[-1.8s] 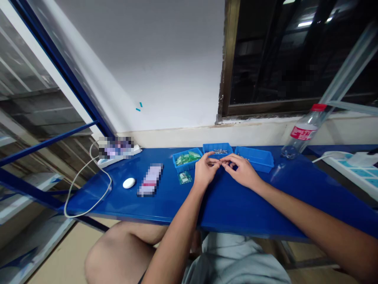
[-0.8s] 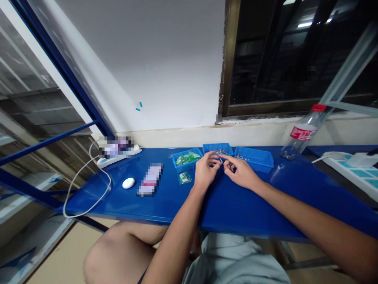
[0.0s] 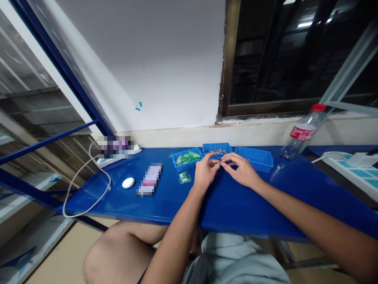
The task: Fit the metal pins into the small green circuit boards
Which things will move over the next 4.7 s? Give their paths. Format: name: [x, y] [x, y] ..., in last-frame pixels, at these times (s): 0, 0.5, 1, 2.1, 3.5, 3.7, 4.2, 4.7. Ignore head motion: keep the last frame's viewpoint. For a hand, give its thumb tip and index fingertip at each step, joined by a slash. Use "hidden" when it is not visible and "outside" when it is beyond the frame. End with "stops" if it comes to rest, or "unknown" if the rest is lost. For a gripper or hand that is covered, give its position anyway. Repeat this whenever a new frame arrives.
small green circuit board: [185, 177] [185, 177] [185, 177] hidden [225, 163] [224, 162] [223, 160] [226, 158]
left hand: [220, 165]/[218, 154] [222, 161]/[217, 150] [213, 156]/[213, 152] [189, 182]/[193, 179] [222, 163]/[218, 153] [222, 162]/[218, 154] [221, 163]/[219, 153] [228, 168]/[226, 160]
right hand: [223, 164]/[222, 165] [225, 162]/[224, 168] [221, 156]/[221, 165] [230, 159]/[228, 160] [224, 163]/[225, 158] [226, 161]/[227, 157] stops

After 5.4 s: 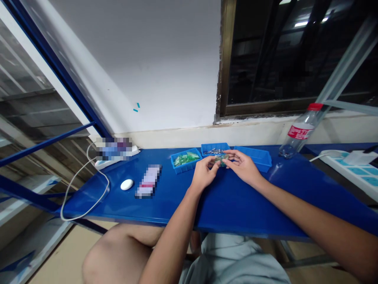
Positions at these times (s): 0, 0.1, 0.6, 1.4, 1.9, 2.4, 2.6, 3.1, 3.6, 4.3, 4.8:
small green circuit board: [221, 160] [221, 161] [217, 159] [210, 157] hidden hidden hidden hidden hidden hidden hidden
left hand: [221, 163]/[221, 162] [220, 163]/[218, 157] [218, 161]/[218, 158] [212, 159]/[212, 154] [195, 158]/[196, 156] [210, 160]/[213, 154] [217, 165]/[222, 162] [217, 165]/[221, 163] [217, 166]/[221, 165] [220, 166]/[223, 161] [221, 164]/[223, 161]
right hand: [224, 161]/[224, 154] [224, 161]/[224, 156] [225, 159]/[224, 156] [224, 161]/[224, 157] [223, 168]/[217, 164] [228, 170]/[218, 169] [227, 170]/[220, 172] [228, 170]/[220, 171] [228, 171]/[217, 170] [224, 165]/[221, 166] [224, 165]/[221, 163]

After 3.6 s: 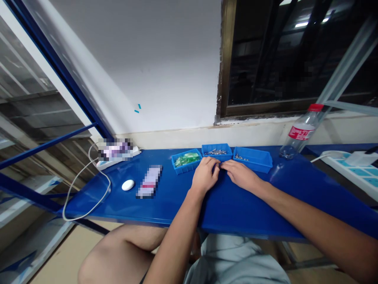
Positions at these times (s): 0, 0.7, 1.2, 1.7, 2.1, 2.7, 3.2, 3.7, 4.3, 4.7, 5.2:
left hand: [217, 166]/[221, 165] [221, 167]/[223, 161] [222, 165]/[223, 162] [222, 169]/[219, 167] [220, 163]/[215, 158] [223, 162]/[220, 156] [221, 168]/[218, 156] [221, 164]/[216, 154] [218, 162]/[220, 166] [215, 166]/[216, 170] [230, 178]/[224, 167]
right hand: [229, 171]/[218, 170] [225, 166]/[222, 167] [225, 166]/[221, 164] [224, 165]/[220, 162] [226, 164]/[223, 158] [226, 164]/[222, 163] [224, 166]/[221, 166] [223, 164]/[220, 166] [225, 156]/[223, 160] [233, 142]/[233, 151] [260, 168]/[253, 147]

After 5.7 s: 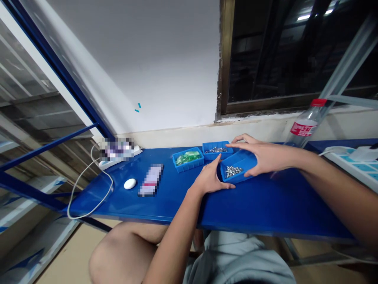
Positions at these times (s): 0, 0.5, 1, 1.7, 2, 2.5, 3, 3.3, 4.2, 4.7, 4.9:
blue plastic tray: [239, 166] [228, 160] [223, 160] [226, 153] [255, 147] [257, 154] [256, 161] stops
blue plastic tray: [216, 150] [216, 150] [216, 150] [216, 150] [216, 150] [216, 150] [216, 150] [217, 150] [241, 157] [237, 162] [228, 161]
pile of metal pins: [217, 150] [217, 150] [217, 150] [217, 150] [217, 150] [217, 150] [217, 150] [217, 150] [237, 160] [227, 171] [227, 175]
left hand: [236, 190]/[221, 153] [235, 185]/[218, 157] [235, 184]/[225, 156] [234, 182]/[228, 168] [230, 177]/[227, 175] [227, 175]/[224, 175] [226, 174]/[224, 175] [228, 176]/[225, 175] [236, 184]/[225, 160] [239, 190]/[221, 154] [239, 190]/[227, 163]
right hand: [245, 174]/[226, 145] [220, 166]/[220, 127] [217, 169]/[209, 131] [221, 169]/[208, 140] [251, 147]/[255, 134] [259, 162]/[264, 147] [240, 155]/[239, 133] [224, 160]/[218, 139] [247, 161]/[236, 131] [235, 168]/[226, 128] [224, 172]/[215, 132]

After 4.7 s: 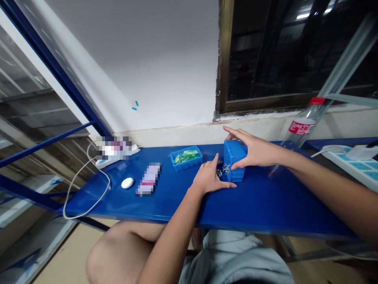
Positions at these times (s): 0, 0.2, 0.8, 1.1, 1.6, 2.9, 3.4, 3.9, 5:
blue plastic tray: [235, 161] [225, 160] [223, 157] [233, 138] [216, 146] [219, 149] stops
blue plastic tray: [186, 159] [186, 159] [186, 159] [186, 159] [186, 159] [182, 160] [190, 157] [186, 163] [189, 167]
bunch of green circuit boards: [186, 156] [186, 156] [186, 156] [186, 156] [186, 156] [186, 156] [186, 156] [188, 160] [193, 161]
pile of metal pins: [225, 170] [219, 175] stops
left hand: [237, 189]/[219, 153] [237, 189]/[225, 162] [236, 186]/[227, 171] [236, 187]/[227, 163] [237, 187]/[228, 163] [204, 155]/[204, 155] [196, 164]/[185, 144] [187, 177]/[175, 158] [190, 181]/[188, 161]
right hand: [233, 167]/[224, 127] [222, 171]/[213, 131] [223, 173]/[206, 137] [226, 151]/[217, 135] [225, 151]/[229, 147] [233, 153]/[228, 153] [231, 152]/[228, 148] [190, 166]/[185, 149] [189, 177]/[186, 156]

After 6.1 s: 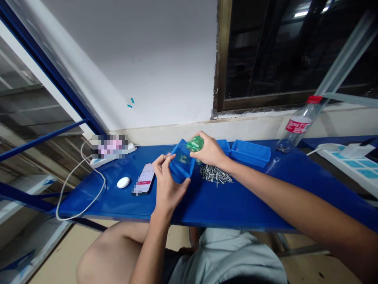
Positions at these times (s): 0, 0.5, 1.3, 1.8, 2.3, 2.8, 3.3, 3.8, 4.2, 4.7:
blue plastic tray: [182, 161] [189, 158] [184, 160] [182, 154] stops
bunch of green circuit boards: [196, 144] [211, 143] [217, 143] [214, 148] [197, 161] [188, 172] [197, 173] [205, 172] stops
left hand: [184, 178]/[175, 156] [179, 178]/[195, 162] [176, 176]/[171, 150] [178, 164]/[164, 147] unknown
right hand: [192, 154]/[193, 142] [205, 149]/[207, 141] [212, 149]/[213, 141] [211, 157]/[210, 146] [199, 167]/[193, 156] [193, 173]/[183, 167] [202, 183]/[185, 164] [211, 165]/[204, 159] [212, 166]/[204, 162] [201, 172]/[198, 168]

